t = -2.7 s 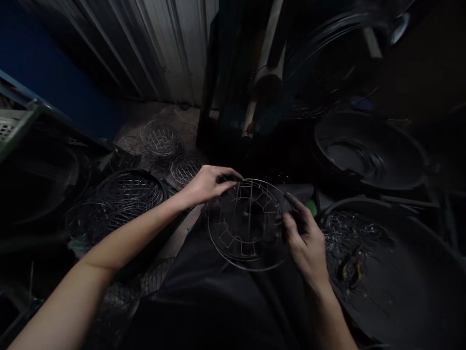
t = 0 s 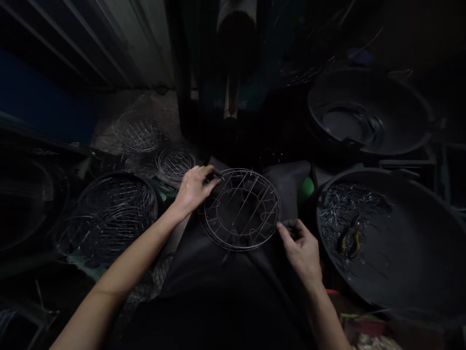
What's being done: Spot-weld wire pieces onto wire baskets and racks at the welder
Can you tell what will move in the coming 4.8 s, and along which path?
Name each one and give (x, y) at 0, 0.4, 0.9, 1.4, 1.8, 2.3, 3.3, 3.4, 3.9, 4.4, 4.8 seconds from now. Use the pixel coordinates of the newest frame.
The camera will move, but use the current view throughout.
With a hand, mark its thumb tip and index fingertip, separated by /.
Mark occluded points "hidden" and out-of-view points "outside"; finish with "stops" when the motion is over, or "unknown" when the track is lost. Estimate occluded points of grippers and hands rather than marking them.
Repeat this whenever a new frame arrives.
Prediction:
left hand: (220, 180)/(218, 176) (219, 185)/(218, 180) (214, 194)/(208, 175) (215, 196)/(207, 173) (215, 199)/(211, 174) (216, 199)/(211, 172) (214, 197)/(213, 185) (214, 198)/(212, 185) (213, 198)/(211, 187) (215, 191)/(210, 163) (224, 185)/(221, 161)
right hand: (278, 221)/(281, 228) (275, 224)/(280, 234) (274, 223)/(278, 228) (271, 224)/(280, 229) (269, 229)/(280, 231) (253, 252)/(270, 246) (269, 239)/(275, 240) (269, 237)/(275, 239) (269, 237)/(274, 238) (282, 233)/(287, 235) (301, 222)/(304, 217)

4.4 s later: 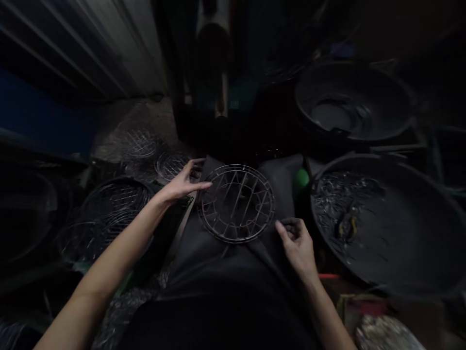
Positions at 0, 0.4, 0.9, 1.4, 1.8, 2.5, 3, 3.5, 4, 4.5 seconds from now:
left hand: (213, 185)/(207, 161) (221, 180)/(218, 159) (212, 176)/(207, 157) (203, 168)/(200, 162) (202, 166)/(201, 163) (205, 187)/(203, 163) (202, 199)/(204, 174) (201, 206)/(201, 173) (208, 210)/(200, 170) (211, 206)/(203, 169)
right hand: (279, 221)/(285, 224) (296, 210)/(300, 205) (293, 217)/(299, 210) (279, 229)/(286, 218) (274, 228)/(283, 216) (271, 223)/(284, 218) (274, 226)/(286, 216) (273, 225)/(284, 214) (276, 229)/(286, 214) (280, 231)/(287, 215)

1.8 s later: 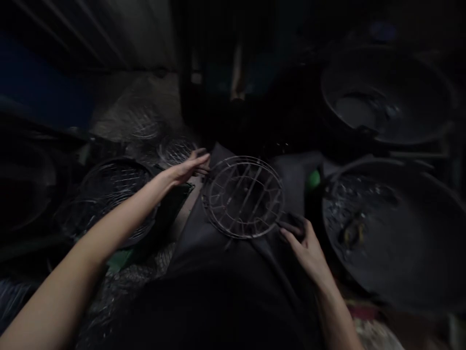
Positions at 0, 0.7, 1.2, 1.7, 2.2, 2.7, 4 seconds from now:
round wire basket rack: (243, 197) (246, 199) (248, 204) (245, 204) (247, 206) (250, 206) (252, 195)
left hand: (212, 155)/(209, 151) (214, 178)/(211, 151) (210, 191)/(213, 164) (209, 198)/(209, 162) (216, 203)/(208, 159) (220, 200)/(212, 157) (222, 183)/(213, 147)
right hand: (283, 228)/(291, 215) (280, 222)/(291, 217) (283, 226)/(295, 216) (281, 224)/(294, 214) (285, 229)/(296, 214) (289, 232)/(297, 215) (292, 223)/(304, 206)

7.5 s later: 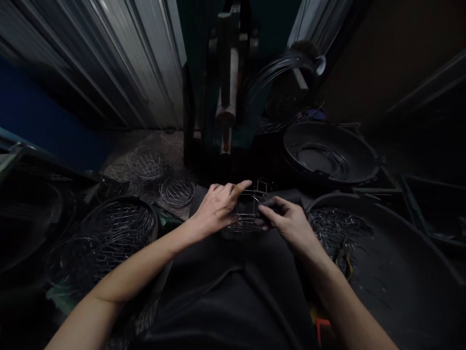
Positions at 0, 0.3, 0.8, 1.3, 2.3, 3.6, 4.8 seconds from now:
round wire basket rack: (248, 208) (247, 197) (232, 172) (229, 165) (226, 158) (236, 211) (225, 215)
short wire piece: (256, 199) (249, 191) (230, 170) (227, 163) (226, 157) hidden hidden
left hand: (236, 210)/(249, 181) (234, 202)/(250, 179) (223, 184)/(225, 164) (218, 176)/(221, 161) (218, 166)/(222, 157) (203, 204)/(183, 193) (196, 211)/(177, 199)
right hand: (258, 206)/(263, 211) (247, 193)/(249, 198) (230, 175)/(231, 179) (227, 168)/(228, 171) (227, 163)/(228, 166) (290, 238)/(290, 236) (259, 227)/(276, 209)

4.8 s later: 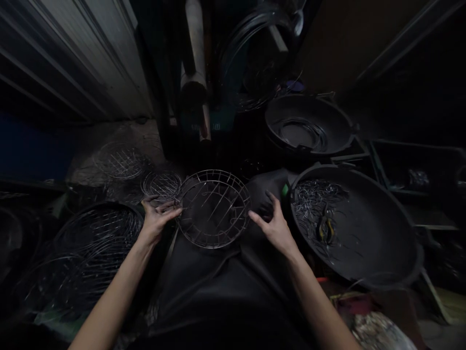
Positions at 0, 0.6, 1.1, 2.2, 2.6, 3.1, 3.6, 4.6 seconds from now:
round wire basket rack: (213, 208) (221, 215) (228, 213) (237, 172) (237, 171) (230, 169) (227, 206) (184, 216)
left hand: (181, 209)/(158, 199) (187, 210)/(166, 195) (192, 209)/(175, 189) (201, 145)/(183, 135) (201, 144)/(184, 134) (199, 143)/(182, 131) (189, 191)/(172, 177) (149, 222)/(130, 222)
right hand: (249, 214)/(264, 192) (251, 216)/(268, 195) (261, 218)/(281, 196) (272, 167)/(292, 152) (268, 167)/(291, 152) (264, 166)/(285, 153) (263, 196)/(284, 180) (218, 194)/(225, 185)

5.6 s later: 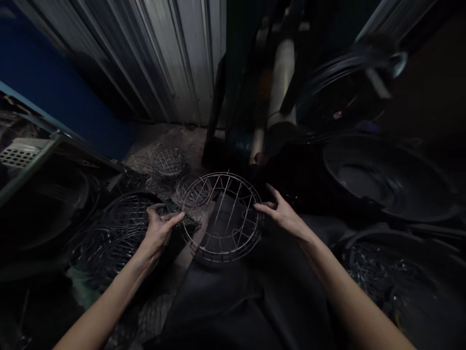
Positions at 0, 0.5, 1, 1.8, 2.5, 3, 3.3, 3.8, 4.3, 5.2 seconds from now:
round wire basket rack: (221, 216) (225, 202) (229, 199) (230, 193) (232, 189) (230, 193) (231, 194) (231, 194) (232, 191) (223, 212)
left hand: (185, 212)/(165, 205) (185, 192)/(166, 186) (189, 189)/(171, 183) (193, 183)/(176, 178) (194, 184)/(176, 176) unknown
right hand: (254, 204)/(267, 184) (263, 182)/(271, 167) (267, 181)/(267, 164) (265, 177)/(266, 162) (264, 177)/(273, 159) (266, 176)/(274, 156) (266, 178)/(267, 160) (265, 178)/(265, 161) (266, 178)/(275, 158) (260, 200)/(282, 180)

